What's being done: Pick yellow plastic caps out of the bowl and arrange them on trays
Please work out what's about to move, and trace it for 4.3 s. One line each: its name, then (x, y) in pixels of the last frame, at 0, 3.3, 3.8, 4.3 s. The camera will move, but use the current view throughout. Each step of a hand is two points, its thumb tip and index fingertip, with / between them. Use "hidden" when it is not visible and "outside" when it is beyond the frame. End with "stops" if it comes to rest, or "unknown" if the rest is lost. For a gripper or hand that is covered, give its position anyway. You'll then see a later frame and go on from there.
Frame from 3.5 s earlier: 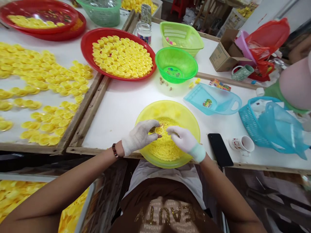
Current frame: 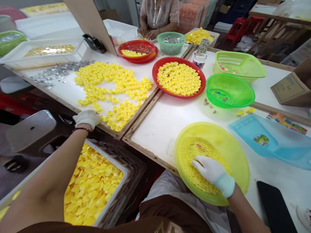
right hand: (193, 161)/(197, 168) (215, 118)/(217, 112) (255, 95)/(254, 94) (278, 100)/(273, 97)

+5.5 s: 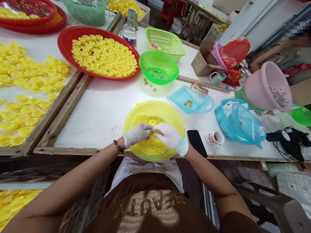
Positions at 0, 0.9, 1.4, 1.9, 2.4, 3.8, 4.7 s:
yellow plastic cap: hidden (148, 124) (103, 115) (98, 120) (94, 126) stops
yellow plastic cap: hidden hidden hidden hidden (154, 122) (111, 115) (109, 118)
left hand: (154, 131)/(153, 135) (148, 129)/(149, 132) (103, 114)/(105, 116) (112, 115)/(112, 115) (148, 124)/(147, 126) (107, 111)/(107, 114) (151, 119)/(152, 120)
right hand: (156, 134)/(153, 133) (150, 131)/(153, 130) (160, 131)/(162, 132) (160, 142)/(158, 143) (159, 130)/(156, 130) (155, 138)/(160, 137) (162, 129)/(160, 130)

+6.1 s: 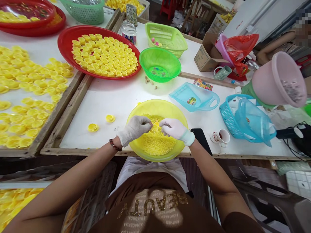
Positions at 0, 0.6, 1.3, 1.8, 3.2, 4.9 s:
yellow plastic cap: hidden (148, 129) (146, 129) hidden (109, 139) (109, 139)
left hand: (152, 126)/(150, 129) (148, 128)/(147, 132) (146, 129)/(145, 133) unknown
right hand: (164, 129)/(160, 128) (148, 133)/(151, 130) (149, 133)/(150, 132) (163, 132)/(166, 132) (166, 124)/(161, 120) (113, 117)/(111, 117)

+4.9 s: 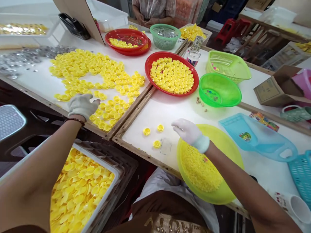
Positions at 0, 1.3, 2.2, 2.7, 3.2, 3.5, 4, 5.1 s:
yellow plastic cap: (157, 144) (157, 144) (157, 144) (157, 144) (153, 136) hidden hidden hidden
right hand: (173, 129)/(170, 128) (161, 129)/(159, 125) (158, 123)/(162, 113) (158, 123)/(162, 111) (155, 123)/(160, 108) (156, 122)/(161, 111) (156, 122)/(162, 111) (142, 136)/(141, 139)

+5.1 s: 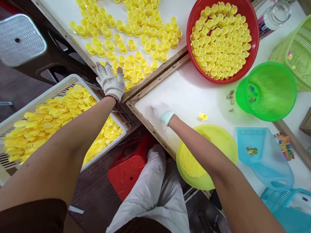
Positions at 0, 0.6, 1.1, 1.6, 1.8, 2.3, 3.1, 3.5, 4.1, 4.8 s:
heap of yellow plastic caps: (131, 32) (131, 32) (113, 8) (114, 10) (113, 9) (111, 7) outside outside outside outside
left hand: (121, 67)/(113, 70) (122, 71)/(107, 62) (95, 41)/(84, 25) (92, 26)/(86, 13) (85, 18)/(79, 4) (73, 8)/outside (122, 75)/(122, 61) (131, 76)/(133, 64) (123, 44)/(121, 30) (123, 23)/(118, 8)
right hand: (153, 109)/(151, 110) (149, 92)/(151, 75) (108, 46)/(103, 30) (95, 31)/(91, 18) (88, 23)/(84, 10) (75, 13)/outside (134, 57)/(135, 41) (136, 60)/(136, 45) (135, 43)/(140, 28) (132, 33)/(138, 18)

